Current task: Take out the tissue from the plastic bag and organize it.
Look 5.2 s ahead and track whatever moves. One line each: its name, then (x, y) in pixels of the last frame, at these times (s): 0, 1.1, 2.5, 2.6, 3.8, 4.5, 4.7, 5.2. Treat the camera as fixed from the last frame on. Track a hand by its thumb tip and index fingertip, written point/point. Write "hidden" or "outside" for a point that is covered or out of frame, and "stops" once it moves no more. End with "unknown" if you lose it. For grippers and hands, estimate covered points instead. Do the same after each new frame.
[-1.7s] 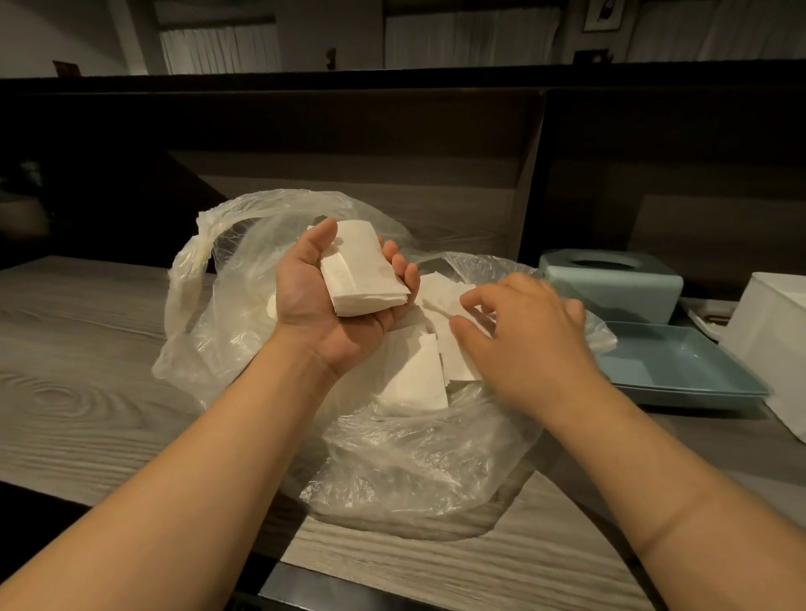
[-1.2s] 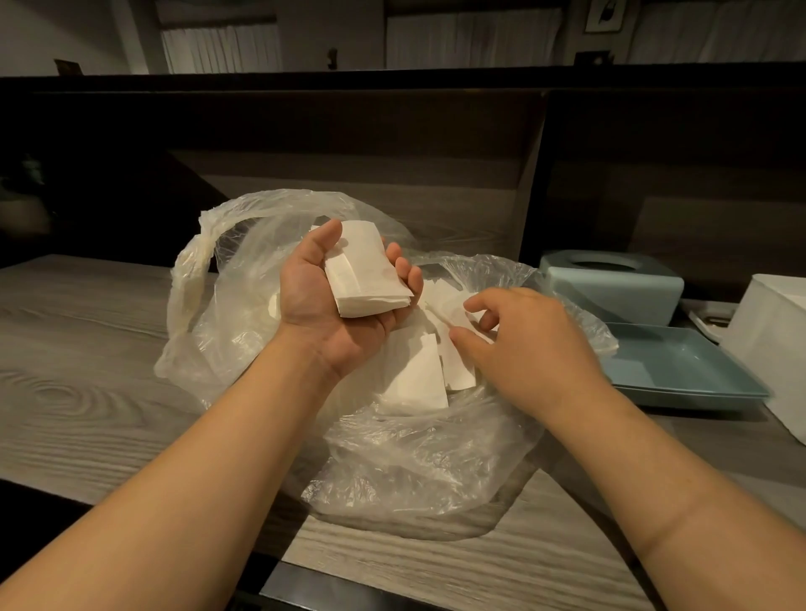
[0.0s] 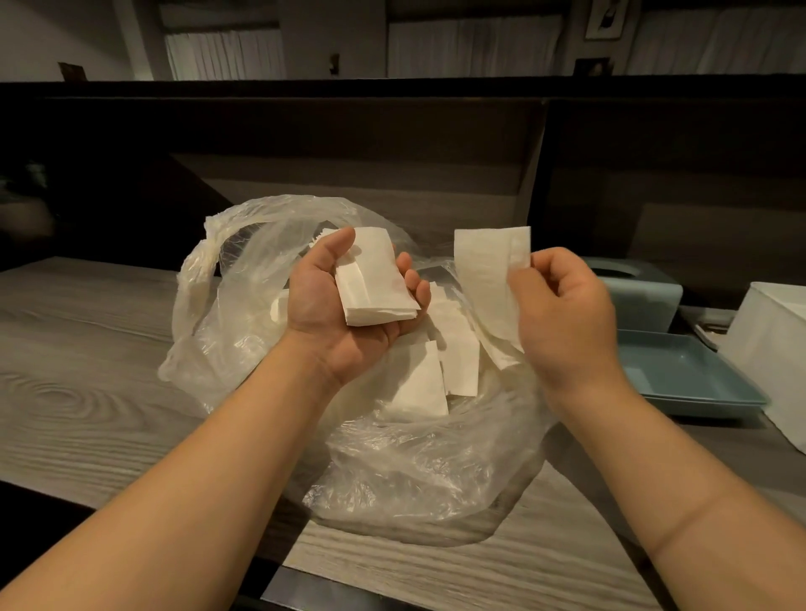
stack of white tissues: (374, 277) (414, 329) (414, 325) (415, 318) (426, 331) stops
folded white tissue: (491, 287) (436, 287) (488, 269) (498, 297) (457, 335) (464, 341) (461, 347) hidden
left hand: (363, 229)/(404, 249) (430, 250)/(481, 288) (428, 249)/(472, 278) (427, 250)/(467, 286) (432, 260)/(478, 287) (456, 300)/(477, 306) (459, 303)/(489, 312) (451, 307)/(481, 312)
right hand: (515, 270)/(510, 287) (465, 270)/(494, 257) (526, 260)/(512, 260) (533, 266)/(529, 281) (472, 271)/(463, 273) (485, 265)/(481, 266) (485, 273)/(480, 269) (461, 273)/(461, 250)

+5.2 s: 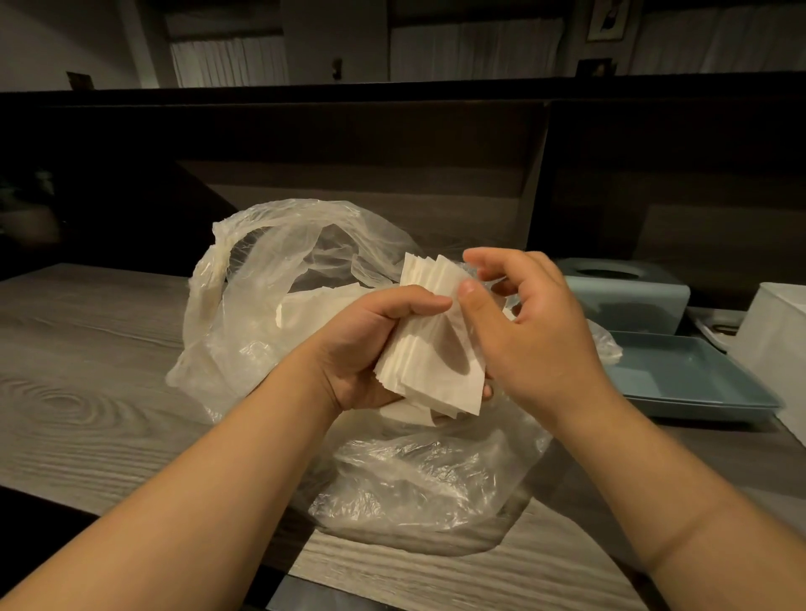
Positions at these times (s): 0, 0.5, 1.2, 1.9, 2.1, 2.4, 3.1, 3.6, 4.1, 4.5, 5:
stack of white tissues: (432, 340) (431, 348) (427, 325) (390, 285) (383, 282) (385, 284) (418, 332) (412, 308) (386, 284) stops
folded white tissue: (405, 415) (405, 415) (405, 415) (405, 415) (406, 394) (415, 363) (442, 338) (417, 310) hidden hidden hidden
folded white tissue: hidden hidden hidden hidden hidden hidden hidden (421, 398) (424, 392) (440, 367) (493, 301)
left hand: (454, 311)/(485, 315) (479, 328)/(504, 337) (444, 278)/(479, 295) (387, 242)/(432, 244) (379, 237)/(422, 245) (381, 239)/(426, 248) (454, 260)/(500, 311) (432, 262)/(478, 286) (382, 233)/(429, 252) (381, 232)/(431, 254) (387, 236)/(428, 255)
right hand: (464, 276)/(464, 253) (464, 271)/(449, 263) (401, 394)/(423, 228) (462, 299)/(458, 323) (397, 383)/(429, 383) (441, 350)/(442, 351) (474, 288)/(462, 300) (498, 276)/(485, 276) (415, 376)/(452, 390) (437, 334)/(452, 347) (503, 259)/(492, 264)

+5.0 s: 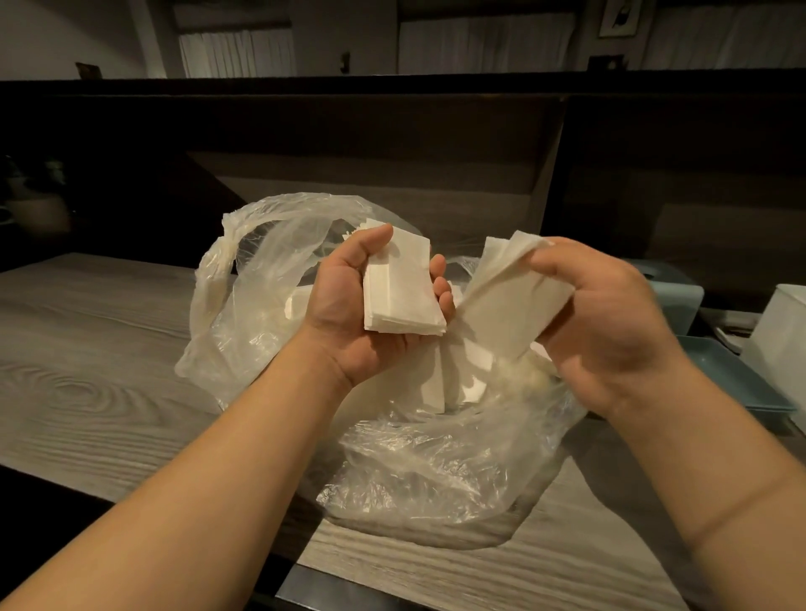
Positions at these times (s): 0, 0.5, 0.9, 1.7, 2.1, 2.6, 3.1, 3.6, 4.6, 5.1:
stack of white tissues: (401, 280) (415, 297) (421, 336) (436, 329) (414, 286) (404, 279) (402, 279) (400, 278) (415, 345) (416, 331)
folded white tissue: (510, 297) (457, 314) (482, 312) (460, 318) hidden hidden hidden hidden hidden hidden
folded white tissue: hidden hidden hidden hidden (417, 386) (424, 378) (441, 380) (494, 294) (470, 367) (465, 308)
left hand: (402, 230)/(441, 250) (444, 254)/(489, 276) (469, 273)/(510, 288) (464, 248)/(517, 299) (419, 225)/(464, 261) (401, 223)/(453, 254) (397, 222)/(452, 249) (395, 225)/(448, 251) (467, 283)/(496, 317) (462, 271)/(503, 284)
right hand: (519, 255)/(508, 260) (480, 269)/(471, 266) (482, 267)/(486, 259) (474, 267)/(467, 282) (499, 296)/(484, 294) (404, 369)/(445, 368) (430, 347)/(443, 360) (505, 275)/(489, 283) (476, 299)/(451, 304) (496, 250)/(495, 235)

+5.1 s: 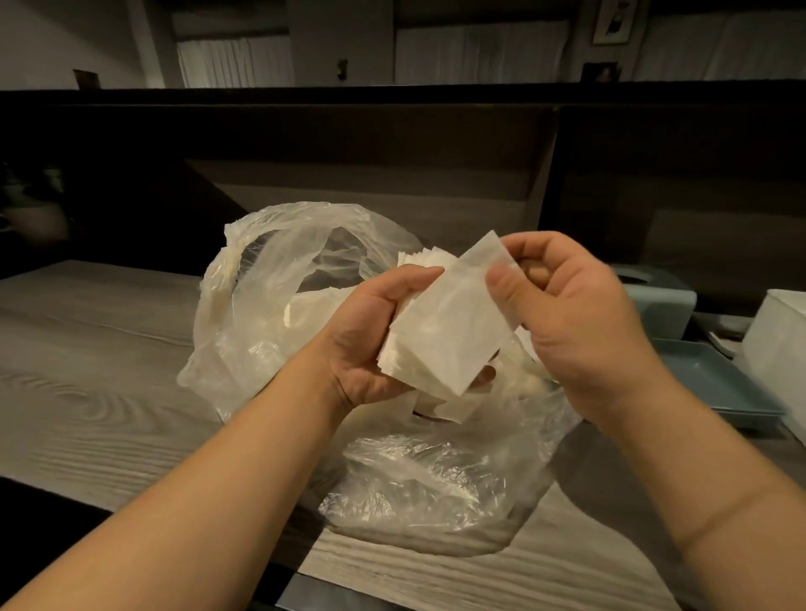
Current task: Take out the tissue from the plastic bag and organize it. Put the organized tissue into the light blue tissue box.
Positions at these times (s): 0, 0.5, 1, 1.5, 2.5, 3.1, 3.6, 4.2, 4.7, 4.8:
stack of white tissues: (413, 338) (443, 342) (536, 374) (769, 379) (721, 446) (698, 433) (707, 443) (703, 441) (715, 447) (718, 449)
left hand: (457, 279)/(499, 291) (484, 299)/(526, 325) (570, 385)/(623, 367) (803, 398)/(742, 367) (728, 473)/(696, 389) (731, 473)/(691, 403) (720, 470)/(697, 398) (733, 468)/(696, 411) (708, 472)/(711, 419) (723, 481)/(712, 408)
right hand: (491, 259)/(489, 244) (464, 285)/(467, 242) (588, 362)/(547, 303) (799, 369)/(780, 325) (744, 475)/(740, 418) (736, 444)/(781, 469) (735, 474)/(743, 421) (741, 451)/(744, 421) (741, 480)/(729, 401) (739, 475)/(741, 425)

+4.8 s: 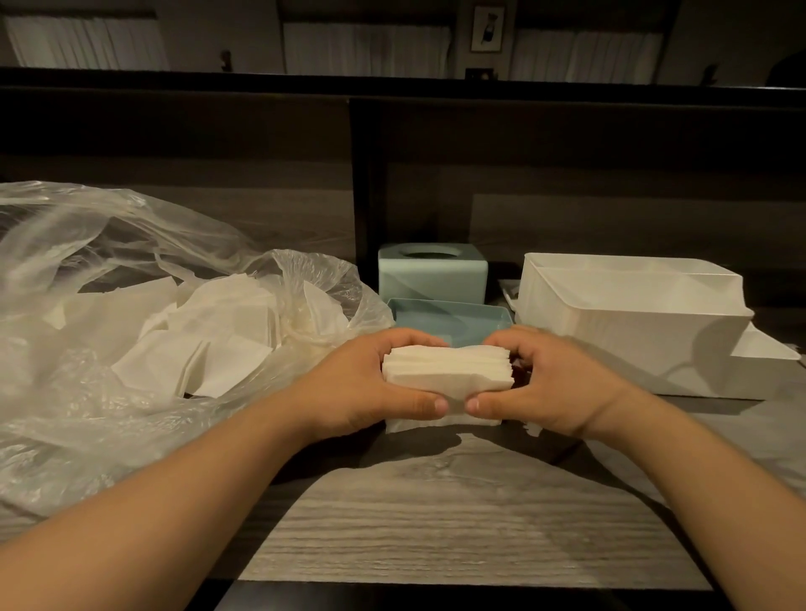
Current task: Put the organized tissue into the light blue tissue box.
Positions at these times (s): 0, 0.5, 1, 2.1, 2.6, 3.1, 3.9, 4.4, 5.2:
stack of white tissues: (447, 383) (443, 353) (426, 383) (443, 387) (437, 349) (460, 285) (431, 302) (432, 328) (414, 326)
left hand: (444, 407)/(447, 350) (430, 363)/(436, 343) (438, 411)/(441, 366) (440, 399)/(439, 372) (430, 354)/(430, 340) (369, 273)/(395, 272) (402, 357)/(396, 337) (417, 359)/(380, 331) (408, 345)/(383, 325)
right hand: (460, 401)/(465, 361) (469, 355)/(471, 329) (421, 363)/(410, 302) (452, 404)/(452, 353) (459, 375)/(460, 327) (471, 280)/(469, 260) (428, 291)/(437, 291) (427, 302)/(455, 324) (426, 309)/(443, 325)

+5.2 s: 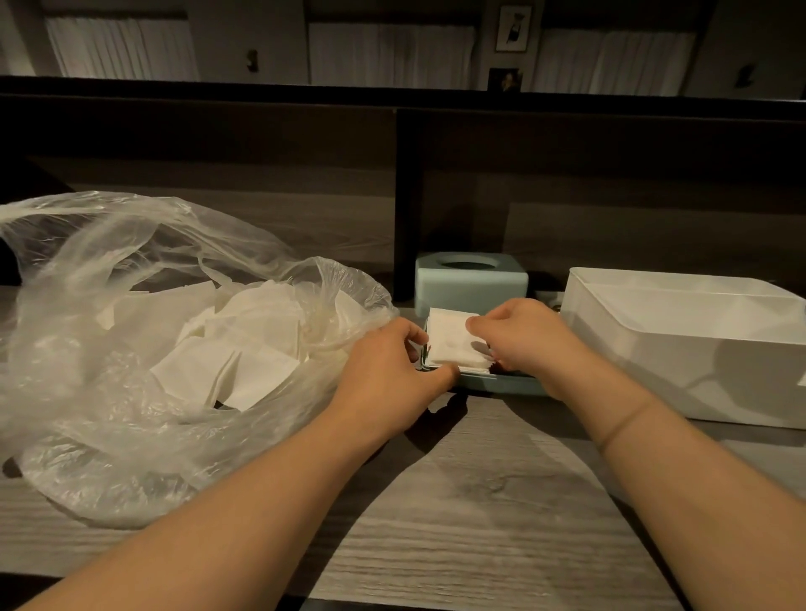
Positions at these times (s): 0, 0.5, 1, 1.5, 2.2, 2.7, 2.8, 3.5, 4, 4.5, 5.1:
small stack of white tissues: hidden hidden hidden (277, 332) (271, 336) (288, 308) (282, 309) (211, 285) (204, 288) (181, 290) (168, 284)
bunch of folded white tissues: hidden hidden hidden hidden hidden hidden hidden (237, 380) (237, 380) (221, 364) (222, 342)
left hand: (456, 361)/(430, 339) (447, 290)/(441, 321) (268, 297)/(288, 289) (281, 324)/(298, 312) (270, 331)/(283, 318) (298, 359)/(295, 252) (290, 345)/(298, 257) (188, 249)/(236, 230) (192, 244)/(250, 238) (163, 240)/(214, 235) (132, 234)/(195, 220)
right hand: (471, 323)/(490, 341) (450, 254)/(441, 253) (314, 286)/(303, 284) (281, 339)/(294, 335) (269, 349)/(287, 353) (293, 295)/(300, 313) (277, 288)/(282, 308) (245, 298)/(244, 300) (266, 311)/(258, 331) (184, 348)/(244, 350) (237, 323)/(249, 332)

